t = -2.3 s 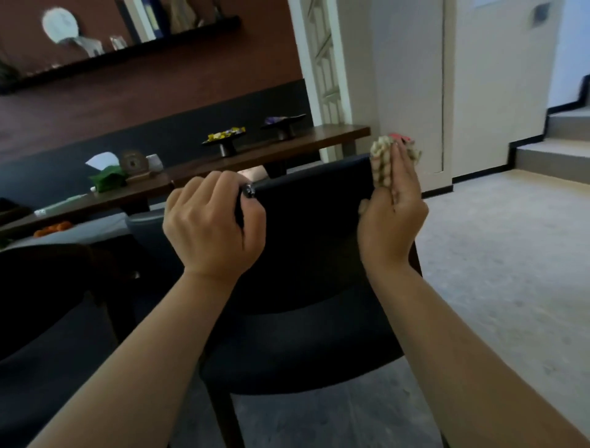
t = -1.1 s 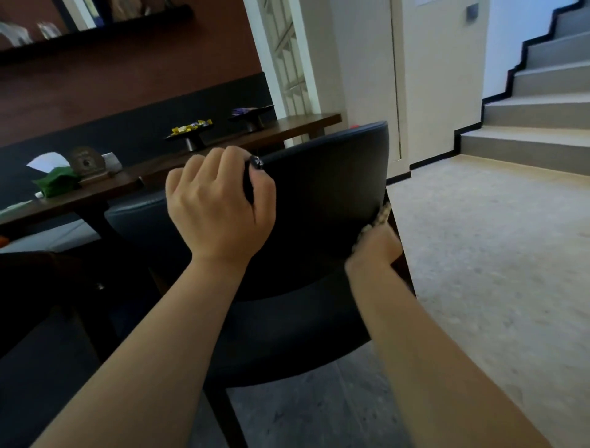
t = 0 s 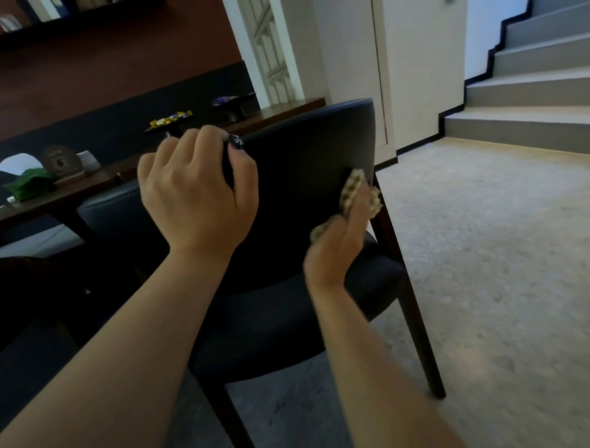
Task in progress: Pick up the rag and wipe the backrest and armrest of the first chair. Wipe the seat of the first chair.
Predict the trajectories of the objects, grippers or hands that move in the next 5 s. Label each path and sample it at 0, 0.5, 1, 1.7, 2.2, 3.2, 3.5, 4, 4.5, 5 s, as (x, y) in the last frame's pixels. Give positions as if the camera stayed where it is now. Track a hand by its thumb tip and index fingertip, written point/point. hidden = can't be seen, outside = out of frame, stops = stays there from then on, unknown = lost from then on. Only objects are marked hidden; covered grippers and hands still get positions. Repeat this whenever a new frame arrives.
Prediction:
checkered beige rag: (354, 196) (299, 224) (298, 112) (320, 101) (253, 125) (167, 196) (194, 209) (192, 206) (154, 213) (174, 255)
left hand: (221, 139)/(221, 155) (218, 140)/(219, 154) (216, 140)/(221, 157) (214, 143)/(223, 153) (154, 143)/(176, 163) (108, 208)/(110, 222) (96, 205)/(104, 218) (98, 206)/(104, 207) (100, 214)/(112, 216) (99, 214)/(111, 202)
right hand: (339, 216)/(360, 185) (282, 247)/(272, 216) (286, 140)/(268, 107) (345, 84)/(319, 105) (252, 111)/(254, 130) (161, 172)/(157, 195) (198, 189)/(187, 207) (193, 198)/(172, 203) (164, 202)/(153, 208) (165, 235)/(163, 248)

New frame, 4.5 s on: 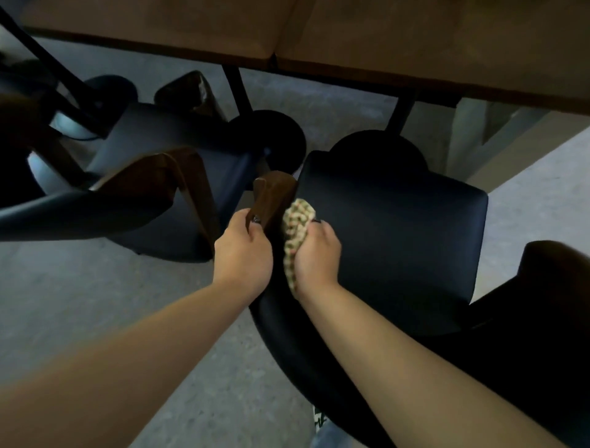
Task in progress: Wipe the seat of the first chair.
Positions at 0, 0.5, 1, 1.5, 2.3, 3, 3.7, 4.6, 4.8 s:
checkered beige rag: (297, 231) (292, 215) (282, 229) (297, 249) (294, 237) (285, 251) (292, 290) (304, 269) (303, 306)
right hand: (312, 225)/(298, 214) (294, 190)/(286, 192) (285, 220)/(274, 222) (296, 231)/(283, 239) (291, 242)/(282, 253) (293, 266)/(278, 247) (305, 306)/(286, 290) (318, 281)/(305, 289) (321, 319)/(297, 307)

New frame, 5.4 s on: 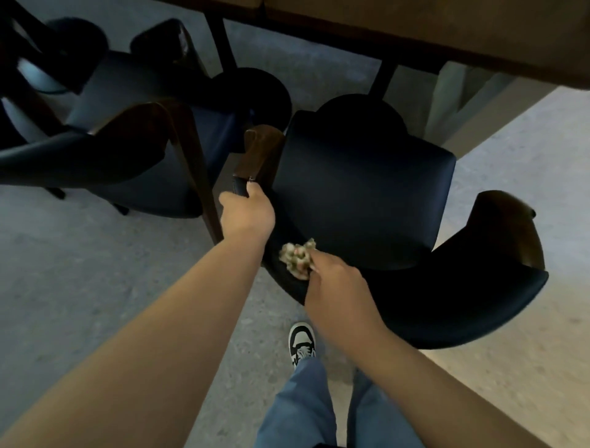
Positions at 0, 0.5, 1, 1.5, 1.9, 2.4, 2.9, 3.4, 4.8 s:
checkered beige rag: (297, 259) (303, 229) (311, 232) (307, 245) (291, 252) (359, 302) (485, 304) (503, 260) (458, 226)
left hand: (246, 180)/(232, 192) (246, 181)/(239, 193) (246, 178)/(237, 190) (251, 180)/(234, 188) (257, 190)/(240, 197) (283, 229)/(228, 218) (417, 290)/(389, 254) (409, 289)/(395, 286) (420, 290)/(400, 285)
right hand: (316, 271)/(302, 255) (307, 238)/(306, 243) (313, 234)/(310, 245) (315, 246)/(326, 272) (300, 257)/(301, 262) (375, 309)/(364, 286) (505, 317)/(489, 302) (507, 259)/(522, 269) (457, 220)/(475, 232)

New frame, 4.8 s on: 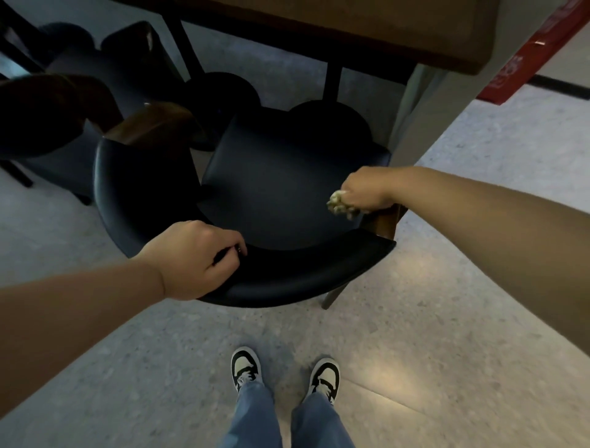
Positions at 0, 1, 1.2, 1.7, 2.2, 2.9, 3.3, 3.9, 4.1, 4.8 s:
checkered beige rag: (341, 204) (299, 241) (291, 251) (310, 247) (286, 232) (285, 245) (278, 246) (269, 247) (269, 253) (261, 243)
left hand: (238, 244)/(250, 250) (235, 239)/(243, 251) (236, 238)/(242, 252) (234, 238)/(239, 253) (233, 239)/(238, 251) (232, 239)/(237, 253) (235, 238)/(240, 253) (233, 238)/(237, 252) (233, 237)/(240, 249) (177, 222)/(202, 217)
right hand: (340, 197)/(357, 210) (305, 242)/(320, 250) (294, 257)/(303, 270) (318, 252)/(321, 263) (268, 232)/(273, 232) (297, 244)/(301, 244) (284, 249)/(292, 253) (274, 254)/(308, 270) (262, 260)/(284, 276) (266, 232)/(284, 248)

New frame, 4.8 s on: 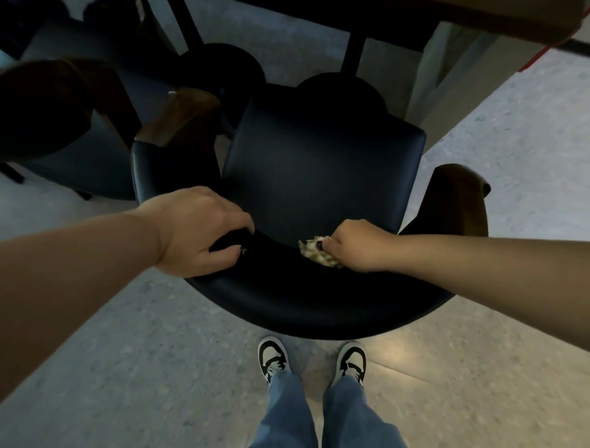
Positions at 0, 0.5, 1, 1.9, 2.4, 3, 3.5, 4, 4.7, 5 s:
checkered beige rag: (318, 251) (288, 240) (281, 229) (292, 275) (284, 266) (280, 253) (284, 252) (272, 235) (290, 244) (297, 232)
left hand: (247, 245)/(259, 229) (237, 237)/(248, 237) (236, 234)/(248, 237) (233, 234)/(245, 238) (233, 229)/(243, 238) (233, 231)/(242, 239) (234, 233)/(242, 241) (234, 233)/(243, 239) (233, 234)/(238, 241) (232, 234)/(235, 239)
right hand: (321, 237)/(346, 257) (290, 240)/(299, 254) (276, 243)/(295, 268) (293, 258)/(300, 274) (276, 260)/(287, 275) (296, 245)/(290, 259) (286, 257)/(284, 261) (270, 236)/(279, 245) (306, 251)/(296, 255) (299, 220)/(305, 232)

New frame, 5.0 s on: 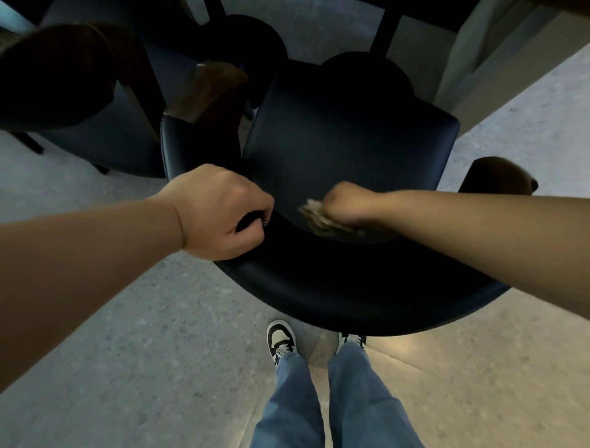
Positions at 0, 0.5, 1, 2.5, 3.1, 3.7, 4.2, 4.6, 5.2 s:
checkered beige rag: (323, 219) (330, 238) (256, 182) (260, 206) (424, 220) (322, 232) (406, 230) (472, 157) (490, 155)
left hand: (266, 218)/(265, 224) (260, 221)/(243, 221) (256, 199)/(271, 164) (219, 162)/(182, 109) (338, 225)/(339, 226) (343, 219)/(337, 199) (338, 220)/(336, 212) (334, 221)/(334, 218) (474, 216)/(461, 221)
right hand: (326, 207)/(331, 220) (351, 249)/(350, 255) (254, 197)/(252, 203) (268, 231)/(261, 233) (421, 223)/(437, 220) (332, 238)/(331, 249) (422, 227)/(418, 232) (489, 155)/(480, 166) (515, 157)/(495, 163)

